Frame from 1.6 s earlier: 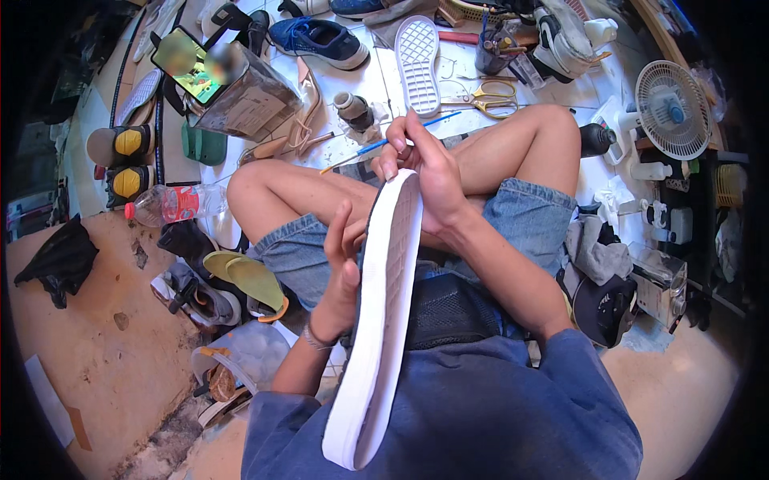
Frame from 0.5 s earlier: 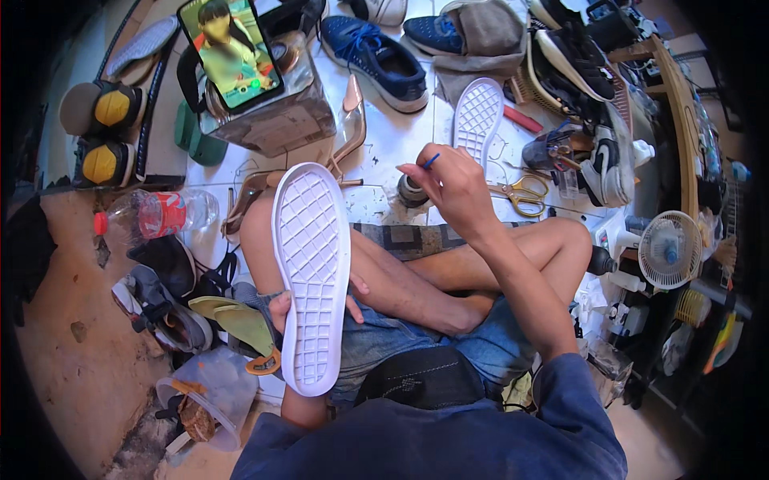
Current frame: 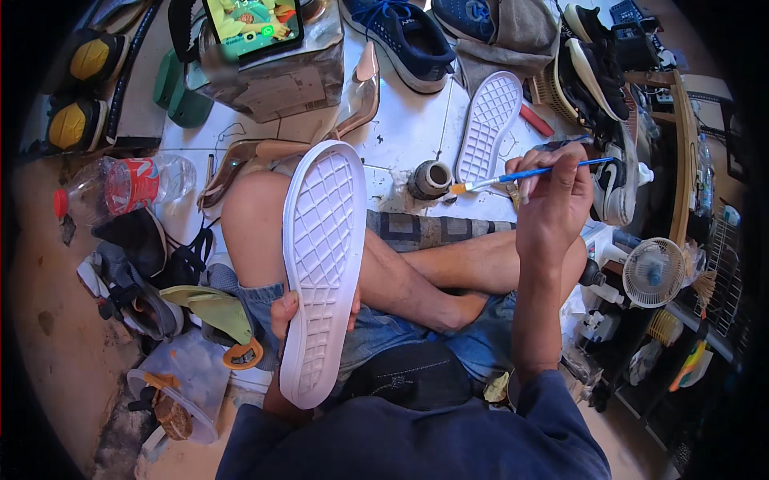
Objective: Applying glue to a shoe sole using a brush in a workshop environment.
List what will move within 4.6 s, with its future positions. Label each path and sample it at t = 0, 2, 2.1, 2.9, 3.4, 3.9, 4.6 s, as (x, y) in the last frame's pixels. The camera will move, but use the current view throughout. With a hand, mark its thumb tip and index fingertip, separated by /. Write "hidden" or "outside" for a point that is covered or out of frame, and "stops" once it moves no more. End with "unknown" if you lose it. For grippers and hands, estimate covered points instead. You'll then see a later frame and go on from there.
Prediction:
white shoe sole with black tread: (322, 270) (333, 272) (333, 272) (381, 352) (496, 372) (504, 355) (544, 163)
thin blue paintbrush: (535, 173) (422, 268) (421, 270) (576, 284) (587, 271) (581, 273) (592, 249)
left hand: (273, 297)/(346, 266) (303, 296)/(331, 235) (302, 296)/(331, 236) (371, 366)/(352, 284) (462, 389)/(486, 360) (438, 393)/(457, 331) (519, 164)/(512, 163)
right hand: (574, 156)/(549, 167) (398, 252)/(421, 246) (396, 263)/(417, 255) (563, 290)/(550, 265) (590, 311)/(568, 273) (590, 273)/(556, 266) (590, 257)/(573, 252)

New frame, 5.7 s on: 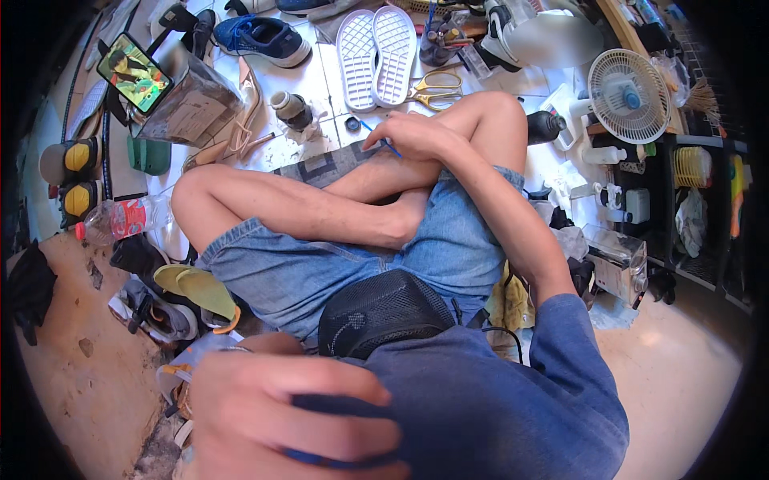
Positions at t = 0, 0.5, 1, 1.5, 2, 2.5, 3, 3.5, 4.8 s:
thin blue paintbrush: (375, 132) (360, 100) (355, 110) (357, 111) hidden hidden hidden hidden hidden
small dark glue bottle: (291, 110) (291, 110) (291, 110) (300, 106) (304, 105) (302, 105) (309, 106) (310, 110) (318, 105)
black bottle cap: (352, 124) (352, 124) (355, 124) (359, 124) (362, 124) (304, 88) (308, 95) (315, 97) (323, 87)
left hand: outside (236, 124)/(239, 102) (305, 120)/(287, 84) (323, 110)/(312, 94) (324, 106)/(314, 96) (322, 109)/(312, 97) (327, 109)/(319, 95) (334, 111)/(326, 91) (344, 106)/(335, 91)
right hand: (403, 141)/(377, 145) (374, 121)/(363, 116) (364, 123)/(363, 122) (370, 122)/(370, 122) (359, 132)/(357, 115) (305, 97)/(299, 75) (312, 104)/(298, 87) (320, 106)/(315, 89) (320, 98)/(318, 77)

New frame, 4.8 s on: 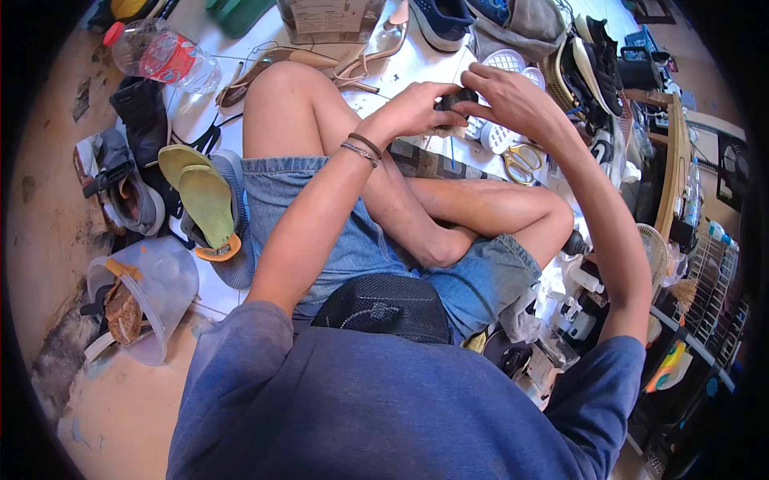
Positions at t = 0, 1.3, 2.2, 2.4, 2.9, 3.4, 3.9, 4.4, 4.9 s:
white shoe sole with black tread: (514, 106) (514, 106) (531, 112) (529, 112) (549, 122) stops
small dark glue bottle: (448, 107) (420, 100) (421, 48) (418, 48) (439, 51) hidden hidden hidden (454, 70)
black bottle cap: (466, 97) (426, 86) (397, 22) (395, 23) (422, 30) hidden hidden hidden (460, 50)
left hand: (464, 124)/(460, 102) (429, 112)/(424, 95) (427, 43)/(415, 29) (425, 42)/(412, 27) (452, 55)/(433, 33) (437, 71)/(431, 59) (448, 70)/(444, 68) (457, 76)/(454, 71) (467, 80)/(459, 73)
right hand: (460, 106)/(469, 86) (430, 90)/(449, 108) (463, 122)/(501, 110) (463, 124)/(494, 110) (480, 113)/(506, 111) (427, 55)/(440, 59) (423, 61)/(440, 58) (437, 64)/(449, 61) (463, 65)/(454, 42)

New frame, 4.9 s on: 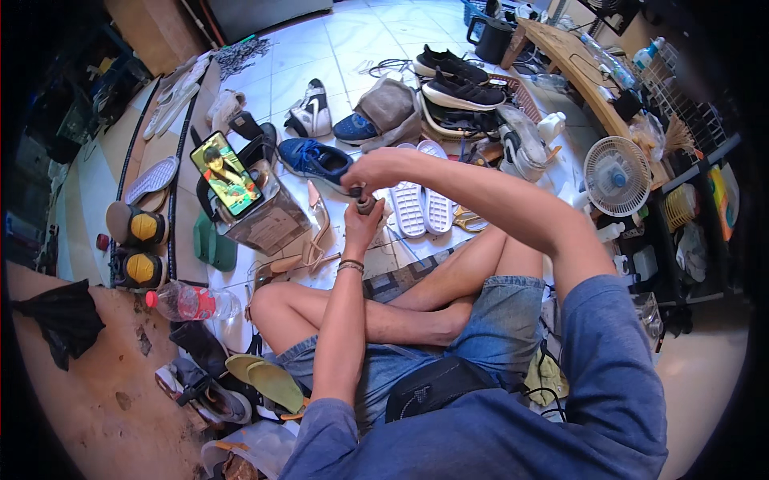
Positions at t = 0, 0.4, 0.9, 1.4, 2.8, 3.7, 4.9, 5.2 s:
white shoe sole with black tread: (437, 202) (437, 202) (440, 176) (462, 184) (304, 357) (298, 359) (326, 342) (443, 405)
thin blue paintbrush: (402, 241) (402, 241) (402, 241) (402, 241) (402, 241) (400, 244) (406, 216) (406, 216)
black bottle cap: (356, 191) (429, 246) (404, 252) stops
left hand: (381, 201)/(374, 200) (382, 208)/(372, 203) (373, 214)/(357, 195) (344, 231)/(324, 206) (297, 383)/(285, 380) (296, 380)/(284, 374) (346, 354)/(341, 339) (442, 419)/(432, 402)
right hand: (364, 201)/(349, 189) (430, 246)/(424, 228) (414, 232)/(437, 196) (430, 235)/(430, 204) (407, 259)/(413, 253) (409, 254)/(415, 251) (421, 261)/(416, 255) (421, 268)/(417, 262)

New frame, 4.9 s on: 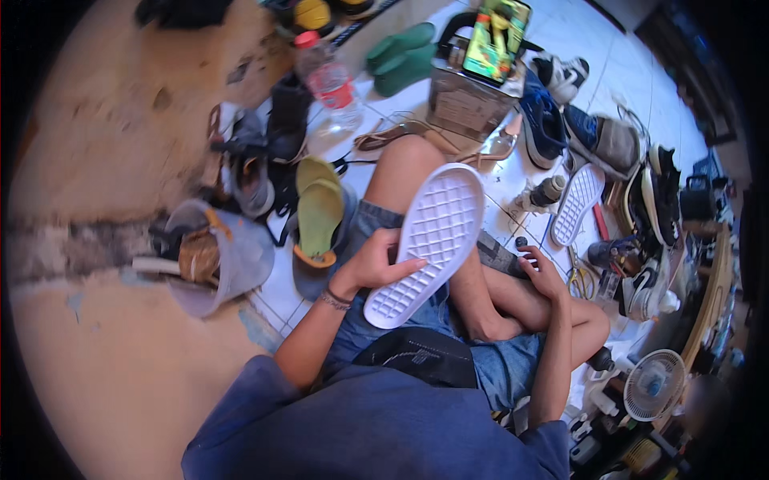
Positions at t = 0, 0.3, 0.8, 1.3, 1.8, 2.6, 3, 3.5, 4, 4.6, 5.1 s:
white shoe sole with black tread: (429, 246) (489, 398) (462, 414) (439, 309) (431, 296) (465, 304) (448, 310) stops
white toothbrush: hidden hidden hidden hidden hidden (567, 372) (563, 333) (638, 233) (595, 173) (567, 164) (599, 182)
left hand: (421, 269)/(426, 251) (436, 403)/(452, 386) (416, 415)/(438, 403) (427, 323)/(424, 311) (422, 310)/(417, 295) (449, 304)/(444, 293) (445, 311)/(436, 298) (537, 209)/(544, 176) (551, 206)/(554, 190) stops
right hand: (519, 262)/(519, 253) (520, 269)/(520, 261) (541, 329)/(542, 322) (532, 353)/(541, 356) (565, 311)/(571, 309) (581, 360)/(587, 358) (554, 348)/(553, 339) (637, 231)/(624, 225) (595, 169)/(598, 173) (561, 162)/(569, 170) (606, 174)/(598, 180)

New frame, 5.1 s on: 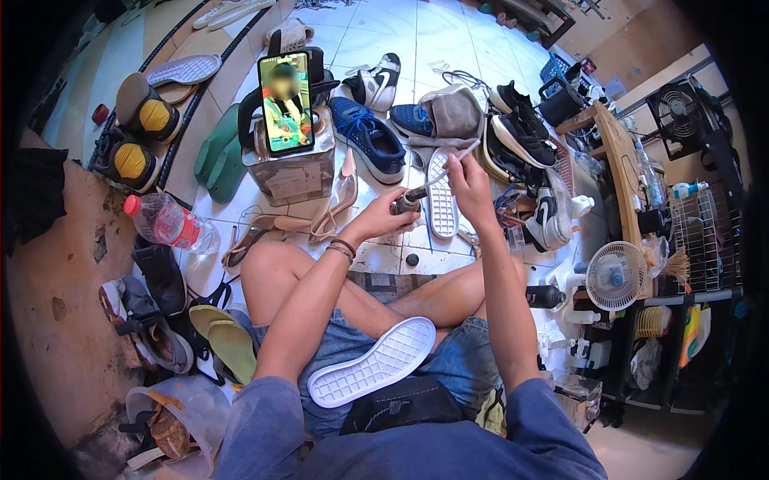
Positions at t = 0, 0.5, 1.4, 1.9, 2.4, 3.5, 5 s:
white shoe sole with black tread: (376, 362) (376, 362) (376, 362) (376, 362) (376, 362) (333, 342) (336, 345)
white toothbrush: (447, 168) (457, 187) (453, 190) (456, 198) (505, 231) (354, 290) (345, 333)
left hand: (418, 219)/(416, 198) (412, 220)/(408, 193) (387, 274)/(367, 270) (384, 284)/(375, 274) (398, 301)/(384, 295) (283, 276)/(320, 249) (294, 281)/(320, 259)
right hand: (450, 158)/(446, 166) (470, 181)/(459, 186) (465, 187)/(455, 185) (473, 198)/(463, 195) (514, 240)/(505, 226) (367, 315)/(356, 290) (365, 348)/(349, 335)

